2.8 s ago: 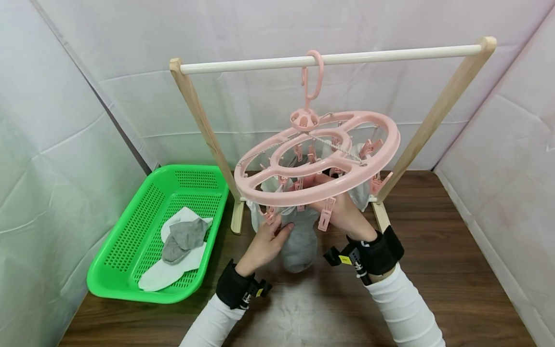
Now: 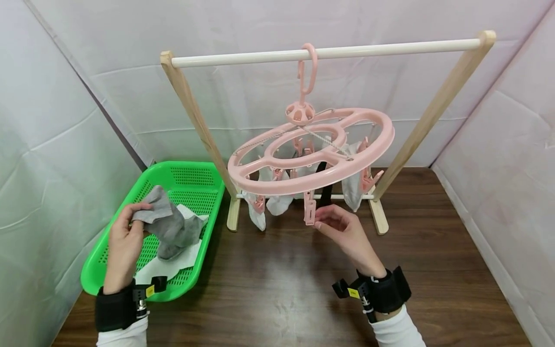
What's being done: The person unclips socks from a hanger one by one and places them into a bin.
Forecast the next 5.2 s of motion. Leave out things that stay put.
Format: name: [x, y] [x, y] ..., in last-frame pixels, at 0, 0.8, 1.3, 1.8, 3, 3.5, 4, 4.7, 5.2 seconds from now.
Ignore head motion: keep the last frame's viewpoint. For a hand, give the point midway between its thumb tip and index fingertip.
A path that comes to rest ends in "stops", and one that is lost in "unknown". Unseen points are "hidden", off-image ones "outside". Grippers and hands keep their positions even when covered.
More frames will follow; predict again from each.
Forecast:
pink round clip hanger: [310, 148] [310, 148] [310, 148] [312, 148] hidden [301, 151] [297, 150] stops
gray sock: [165, 220] [178, 231] stops
black sock: [325, 193] [325, 193] [325, 193] [325, 193] [325, 193] [325, 193] [325, 193] [302, 207] [308, 211]
left hand: [154, 208] [165, 219] [187, 224] [209, 235] [223, 244] [242, 244] [270, 229] [293, 203] [304, 209]
right hand: [316, 218] [337, 204] [339, 178] [333, 165] unknown

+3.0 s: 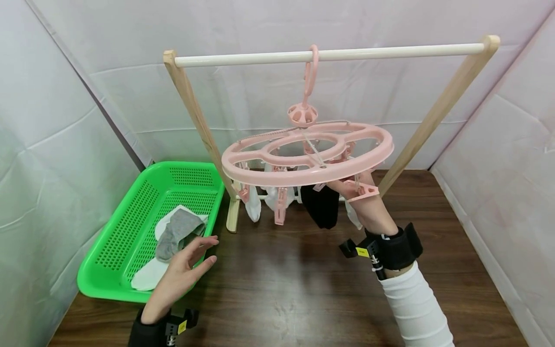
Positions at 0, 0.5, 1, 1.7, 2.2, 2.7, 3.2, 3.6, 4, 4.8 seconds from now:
black sock: [320, 205] [320, 205] [320, 205] [309, 212] [315, 215] [314, 217] [311, 222] [305, 224] [298, 225] [289, 231]
left hand: [224, 246] [243, 245] [271, 230] [294, 205] [306, 211] [312, 216] [310, 217] [303, 223] [292, 223] [285, 227]

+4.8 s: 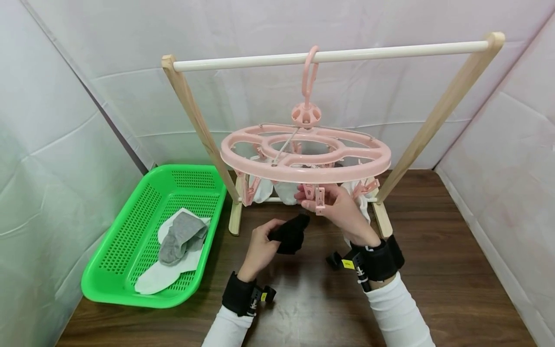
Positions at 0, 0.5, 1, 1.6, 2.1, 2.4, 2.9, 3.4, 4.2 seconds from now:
black sock: [290, 234] [281, 236] [250, 224] [206, 218] [185, 234] [183, 239] [166, 264] stops
left hand: [287, 229] [275, 229] [241, 218] [200, 211] [181, 215] [179, 220] [184, 220] [210, 228] [222, 242]
right hand: [304, 195] [303, 222] [302, 236] [303, 246] [306, 248] [306, 250] [312, 255] [339, 251] [381, 216]

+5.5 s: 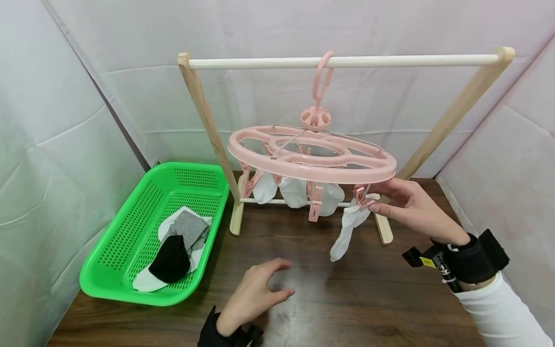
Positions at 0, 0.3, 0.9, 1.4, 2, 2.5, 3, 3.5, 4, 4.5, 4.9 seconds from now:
white sock: [348, 228] [348, 228] [318, 239] [314, 246] [310, 250] [303, 256] [301, 261] [300, 265] [292, 260] [277, 246] [261, 232]
left hand: [298, 273] [310, 260] [322, 240] [315, 239] [311, 242] [306, 245] [303, 251] [301, 254] [294, 249] [278, 236] [260, 228]
right hand: [365, 196] [356, 200] [331, 210] [321, 210] [324, 211] [328, 209] [332, 208] [333, 220] [334, 240] [342, 253] [344, 258]

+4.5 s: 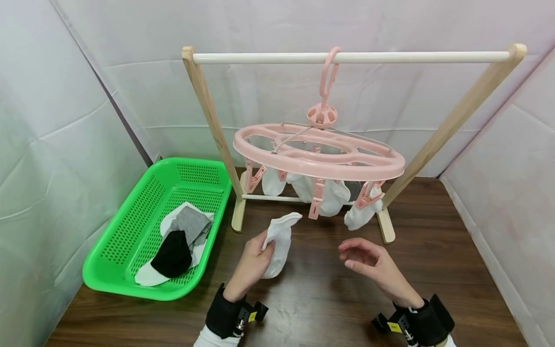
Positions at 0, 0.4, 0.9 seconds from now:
white sock: [278, 243] [263, 229] [223, 223]
left hand: [280, 233] [262, 225] [229, 214]
right hand: [344, 251] [345, 257] [349, 269]

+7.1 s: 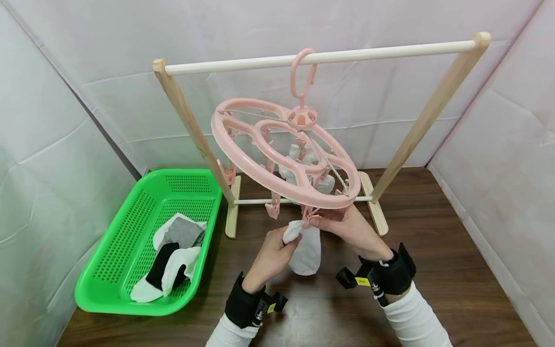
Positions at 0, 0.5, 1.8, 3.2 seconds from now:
white sock: [304, 248] [301, 246] [279, 249] [212, 231]
left hand: [304, 233] [301, 232] [279, 235] [213, 222]
right hand: [310, 213] [308, 210] [324, 211] [329, 259]

